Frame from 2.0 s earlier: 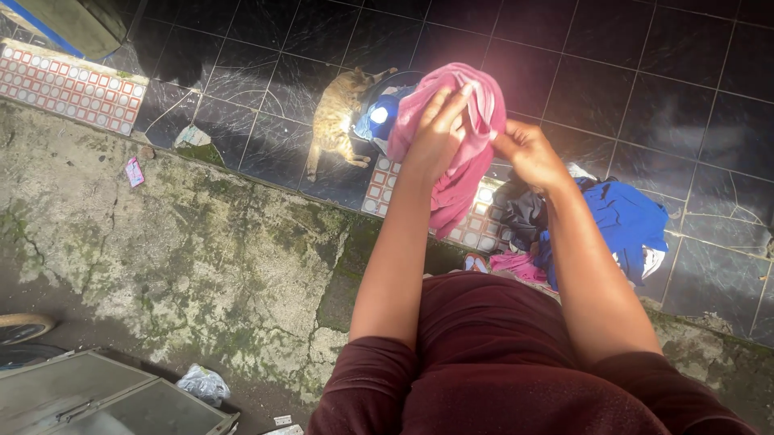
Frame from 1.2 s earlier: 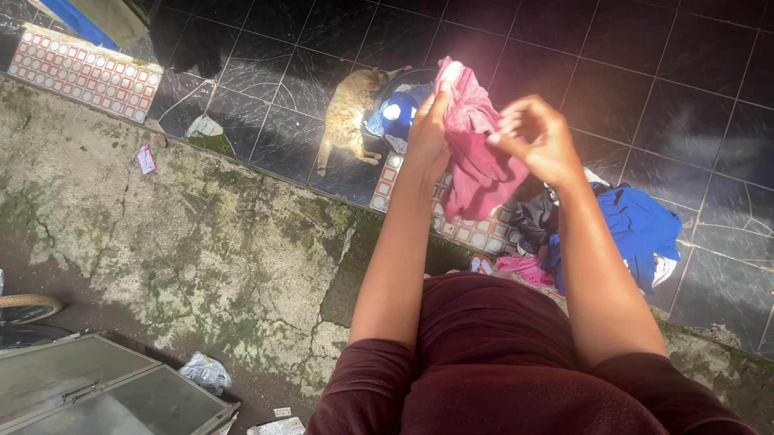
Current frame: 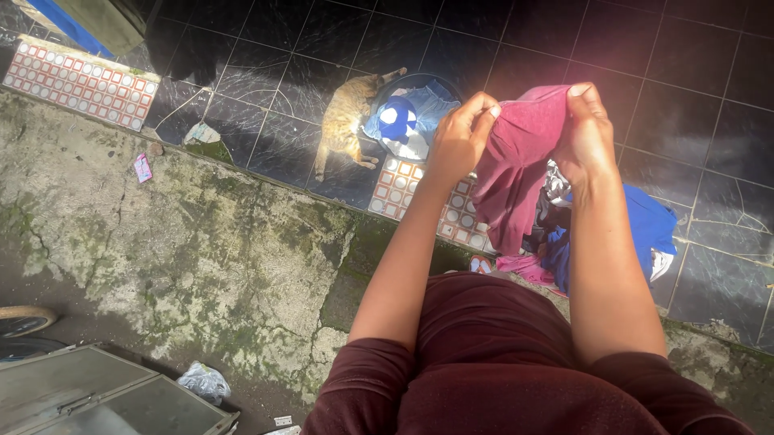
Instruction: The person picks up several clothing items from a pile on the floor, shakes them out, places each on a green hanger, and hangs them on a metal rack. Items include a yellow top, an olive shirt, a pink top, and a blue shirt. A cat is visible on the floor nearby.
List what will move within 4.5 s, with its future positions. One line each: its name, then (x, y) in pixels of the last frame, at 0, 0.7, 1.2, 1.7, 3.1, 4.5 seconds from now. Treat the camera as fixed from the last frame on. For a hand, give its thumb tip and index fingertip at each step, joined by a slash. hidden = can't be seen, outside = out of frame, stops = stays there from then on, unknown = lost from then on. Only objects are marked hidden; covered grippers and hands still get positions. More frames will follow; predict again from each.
pink T-shirt: (518, 157) (486, 169) (496, 148) (497, 146) (484, 157) (505, 155)
left hand: (495, 112)/(498, 120) (502, 104)/(501, 91) (499, 149)/(498, 128) (473, 123)/(460, 115) (469, 106)/(475, 101) (488, 135)/(484, 123)
right hand: (571, 90)/(573, 100) (504, 122)/(507, 135) (543, 113)/(536, 122) (567, 109)/(562, 128) (509, 174)/(499, 151) (524, 109)/(527, 128)

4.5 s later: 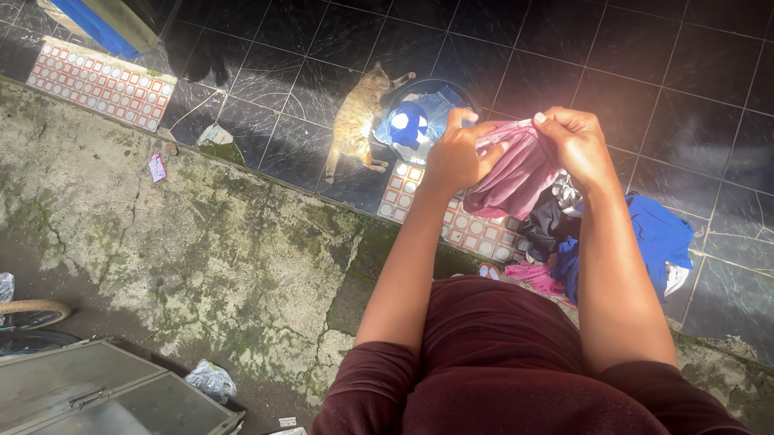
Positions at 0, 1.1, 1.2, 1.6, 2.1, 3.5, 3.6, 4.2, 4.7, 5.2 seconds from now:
pink T-shirt: (514, 169) (487, 204) (479, 207) (448, 194) (451, 198) (383, 98) (377, 86) (315, 17) outside outside
left hand: (497, 148)/(493, 136) (462, 161)/(467, 159) (463, 168)/(460, 166) (406, 164)/(411, 162) (445, 161)/(466, 150) (274, 73)/(271, 62) (264, 62)/(264, 53) outside outside outside
right hand: (535, 123)/(537, 143) (479, 136)/(481, 143) (476, 133)/(477, 139) (512, 150)/(510, 154) (481, 160)/(475, 154) (470, 28)/(465, 7) (475, 7)/outside outside outside outside

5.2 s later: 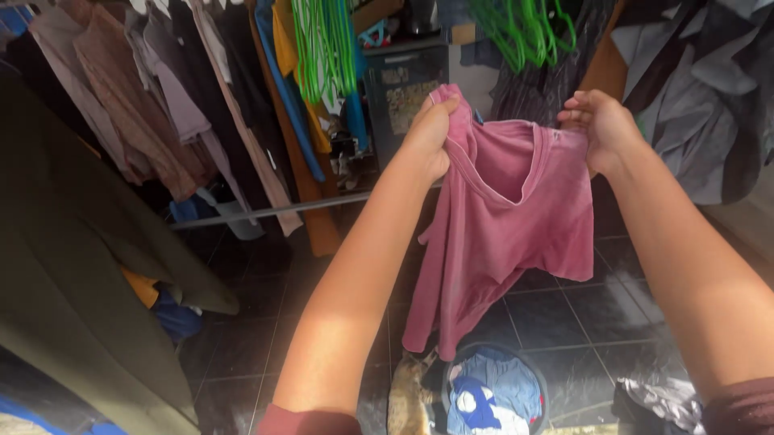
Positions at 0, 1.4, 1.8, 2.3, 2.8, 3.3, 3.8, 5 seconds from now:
pink T-shirt: (508, 217) (468, 207) (458, 249) (425, 279) (405, 298) (441, 309) (499, 353) (404, 403)
green hanger: hidden (653, 42) (585, 189) (530, 178) (444, 219) (441, 236) (514, 278) (367, 330)
left hand: (456, 98)/(457, 87) (490, 73)/(485, 80) (453, 106)/(468, 110) (413, 149)/(430, 152) (398, 192)/(415, 187) (334, 213)/(336, 217) (370, 316)/(355, 299) (244, 329)/(254, 313)
right hand: (577, 100)/(571, 105) (630, 56)/(634, 56) (594, 158)/(581, 145) (570, 154)/(558, 175) (470, 214)/(479, 236) (440, 214)/(472, 237) (500, 224)/(549, 249) (474, 317)/(465, 317)

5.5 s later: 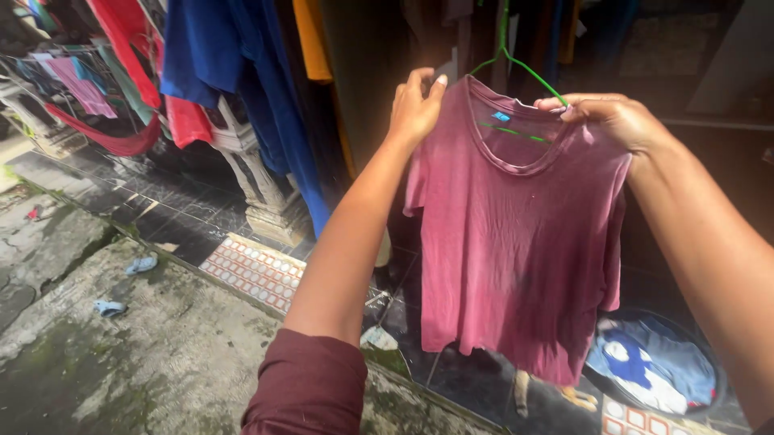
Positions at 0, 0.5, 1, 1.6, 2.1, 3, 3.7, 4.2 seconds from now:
pink T-shirt: (518, 230) (435, 167) (416, 80) (404, 97) (400, 193) stops
green hanger: (505, 91) outside outside outside hidden hidden hidden hidden
left hand: (442, 78)/(434, 73) outside/(361, 5) outside outside (390, 103)/(396, 92) (519, 294)/(527, 297) outside outside
right hand: (571, 120)/(546, 106) outside outside outside (414, 69)/(417, 65) (594, 346)/(592, 340) outside outside

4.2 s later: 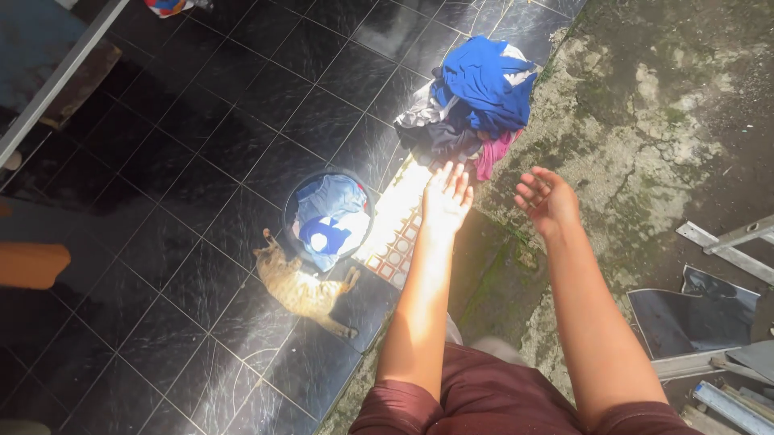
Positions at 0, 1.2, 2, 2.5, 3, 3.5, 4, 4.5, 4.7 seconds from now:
blue garment with white label: (487, 82) (483, 82) (503, 41) (475, 28) (400, 71) (406, 85) (412, 63) (396, 72) (387, 72)
left hand: (441, 168)/(450, 163) (476, 94)/(479, 95) (483, 61)/(493, 95) (468, 47)/(442, 56) (361, 65)/(347, 59) (315, 86)/(313, 85) (371, 83)/(362, 90) (343, 46)/(321, 92) (337, 44)/(314, 70)
right hand: (542, 172)/(534, 170) (490, 136)/(494, 135) (533, 52)/(526, 38) outside (451, 3)/outside outside outside (407, 17)/outside outside/(409, 5)

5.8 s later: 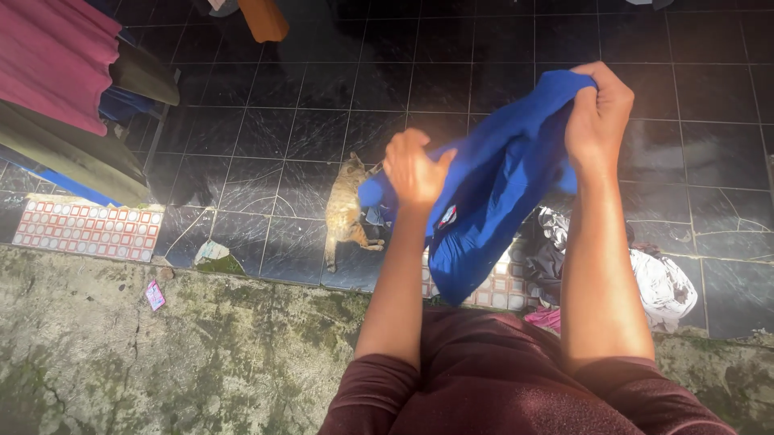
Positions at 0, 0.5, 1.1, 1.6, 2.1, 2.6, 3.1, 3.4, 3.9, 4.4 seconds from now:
blue garment with white label: (496, 187) (528, 165) (477, 183) (492, 166) (496, 217) (488, 192) (480, 188) (487, 196) (487, 197) (470, 175)
left hand: (458, 154)/(435, 141) (462, 152)/(462, 147) (482, 80)/(482, 73) (422, 156)/(419, 161) (519, 121)/(497, 107) (429, 99)/(415, 88) (393, 100)/(385, 74) (397, 97)/(409, 92) (495, 111)/(498, 142) (473, 107)/(483, 94)
right hand: (589, 96)/(565, 86) (613, 76)/(589, 61) (498, 153)/(517, 136) (555, 116)/(565, 145) (495, 168)/(504, 166) (604, 152)/(605, 159) (631, 136)/(631, 124) (612, 143)/(629, 135) (526, 122)/(536, 141) (510, 223)/(501, 233)

